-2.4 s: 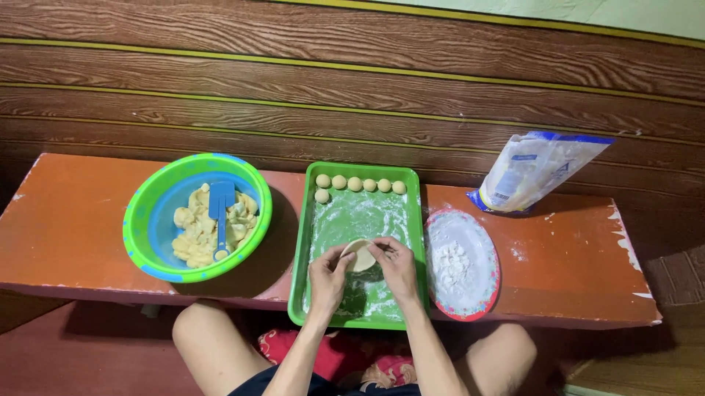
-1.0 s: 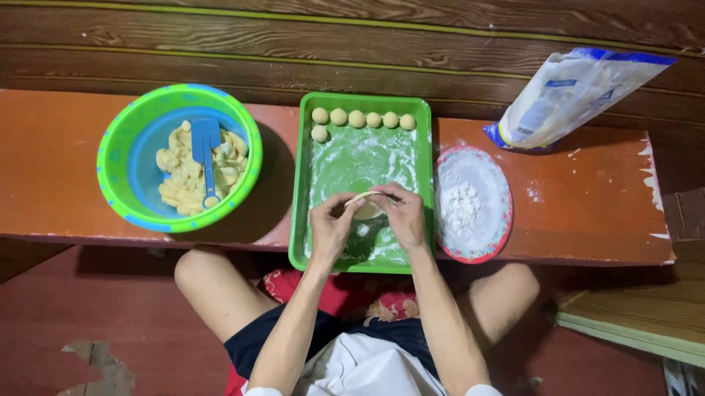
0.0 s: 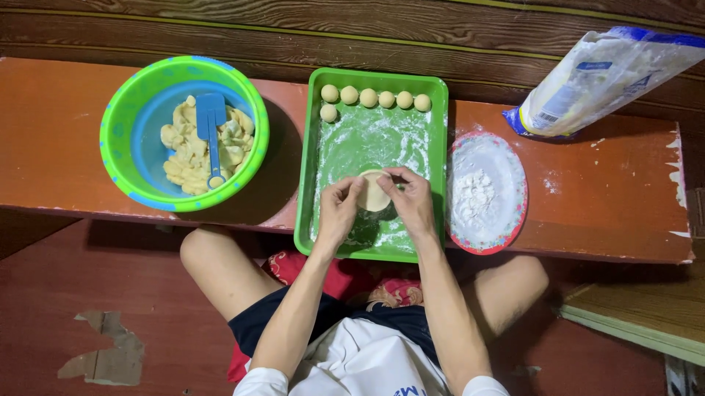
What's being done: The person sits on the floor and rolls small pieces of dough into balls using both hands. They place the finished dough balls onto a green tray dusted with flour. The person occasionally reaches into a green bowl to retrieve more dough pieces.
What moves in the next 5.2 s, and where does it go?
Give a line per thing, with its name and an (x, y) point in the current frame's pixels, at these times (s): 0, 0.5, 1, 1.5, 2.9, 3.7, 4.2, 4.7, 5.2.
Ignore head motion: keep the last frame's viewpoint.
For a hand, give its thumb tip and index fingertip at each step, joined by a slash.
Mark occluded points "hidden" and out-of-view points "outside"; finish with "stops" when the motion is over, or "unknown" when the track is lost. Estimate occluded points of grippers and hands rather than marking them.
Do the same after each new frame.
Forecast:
piece of pale yellow dough: (373, 191) (363, 174) (362, 177) (362, 185) (369, 196) (368, 206) (366, 218) (362, 219) (359, 208)
left hand: (361, 175)/(372, 182) (314, 156)/(360, 148) (310, 156)/(376, 136) (309, 155)/(374, 131) (318, 176)/(373, 139) (329, 169)/(393, 157) (335, 179)/(403, 183) (329, 168)/(406, 173) (300, 176)/(372, 145)
right hand: (377, 180)/(380, 171) (373, 156)/(369, 140) (369, 202)/(368, 190) (364, 192)/(374, 177) (381, 210)/(393, 171) (383, 200)/(377, 172) (373, 213)/(368, 171) (365, 222)/(353, 201) (348, 240)/(370, 215)

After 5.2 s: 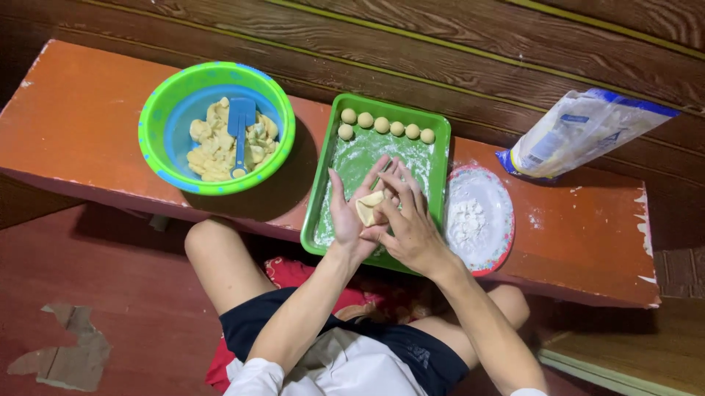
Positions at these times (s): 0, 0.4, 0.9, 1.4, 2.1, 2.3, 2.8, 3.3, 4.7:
piece of pale yellow dough: (370, 208) (372, 201) (364, 197) (369, 190) (363, 199) (365, 204) (367, 200) (366, 200) (377, 201)
left hand: (323, 172)/(386, 156) (318, 174)/(387, 154) (311, 182)/(373, 148) (304, 190)/(362, 144) (312, 172)/(367, 148) (310, 171)/(371, 151) (324, 170)/(374, 153) (353, 171)/(380, 159) (352, 169)/(401, 159)
right hand: (357, 235)/(379, 215) (360, 216)/(374, 215) (357, 211)/(379, 222) (361, 201)/(372, 205) (356, 211)/(366, 195) (363, 226)/(368, 195) (361, 214)/(367, 201) (365, 206)/(371, 195) (378, 201)/(378, 179)

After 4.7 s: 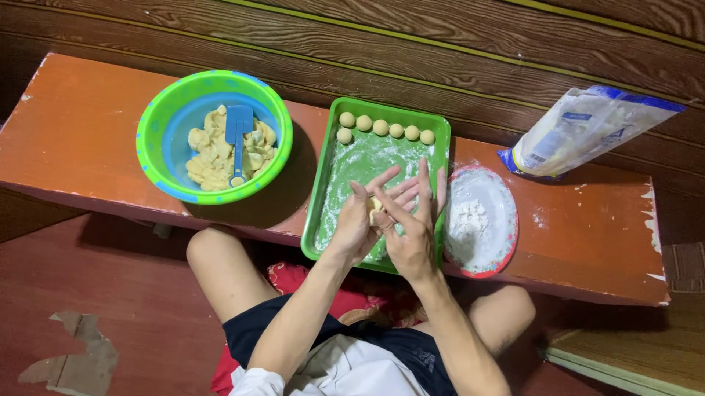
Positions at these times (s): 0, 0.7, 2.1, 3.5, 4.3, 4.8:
piece of pale yellow dough: (374, 210) (368, 211) (356, 210) (356, 214) (368, 220) hidden
left hand: (348, 180)/(397, 167) (311, 180)/(378, 155) (302, 191)/(352, 161) (322, 185)/(352, 167) (361, 190)/(378, 181) (342, 195)/(384, 180)
right hand: (375, 210)/(375, 188) (355, 219)/(364, 194) (349, 216)/(359, 209) (350, 223)/(363, 202) (371, 216)/(367, 210) (378, 210)/(381, 176)

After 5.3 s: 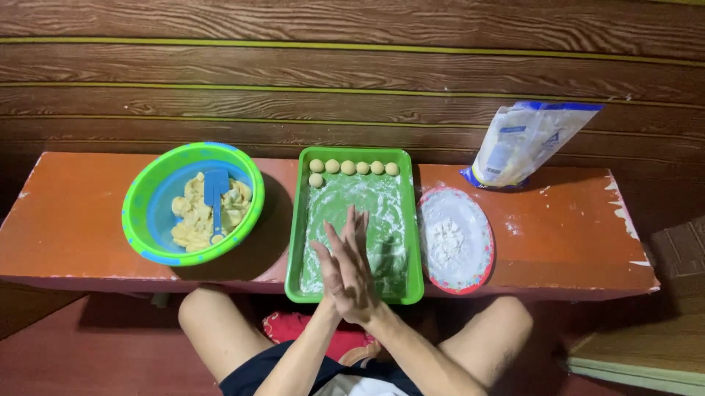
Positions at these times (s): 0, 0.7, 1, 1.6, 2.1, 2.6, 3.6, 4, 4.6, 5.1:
piece of pale yellow dough: hidden hidden hidden hidden hidden hidden (337, 268) (338, 268) (336, 245) (348, 229)
left hand: (322, 244)/(361, 223) (307, 237)/(358, 216) (289, 233)/(342, 207) (287, 246)/(339, 211) (302, 242)/(338, 209) (292, 239)/(349, 213) (268, 241)/(308, 190) (266, 247)/(322, 196) (302, 224)/(324, 192) (352, 235)/(343, 216)
right hand: (332, 271)/(328, 220) (322, 284)/(314, 227) (319, 284)/(312, 227) (318, 274)/(314, 224) (321, 291)/(310, 233) (309, 295)/(302, 231) (368, 265)/(352, 204) (349, 257)/(333, 197) (332, 256)/(337, 231) (349, 240)/(355, 216)

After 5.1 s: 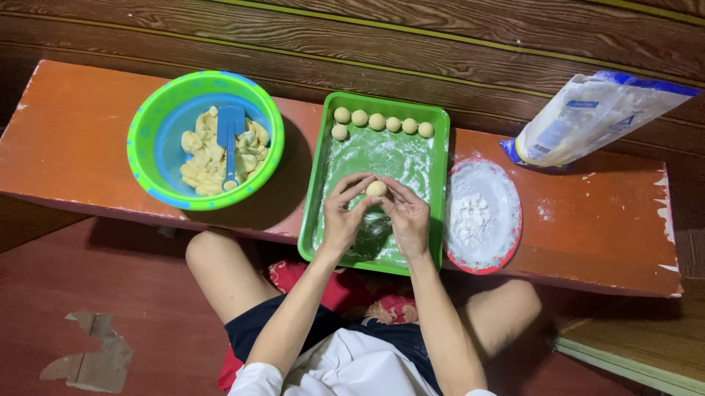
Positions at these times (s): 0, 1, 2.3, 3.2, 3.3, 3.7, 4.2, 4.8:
piece of pale yellow dough: (377, 190) (373, 193) (359, 203) hidden hidden hidden hidden hidden
left hand: (380, 198)/(373, 176) (373, 194)/(367, 180) (341, 175)/(370, 176) (297, 208)/(344, 169) (305, 217)/(348, 180) (307, 196)/(379, 179) (295, 220)/(347, 171) (301, 246)/(340, 181)
right hand: (376, 202)/(386, 177) (371, 202)/(380, 186) (357, 211)/(363, 201) (322, 238)/(331, 180) (324, 236)/(333, 175) (333, 233)/(340, 173) (317, 259)/(327, 191) (314, 262)/(322, 190)

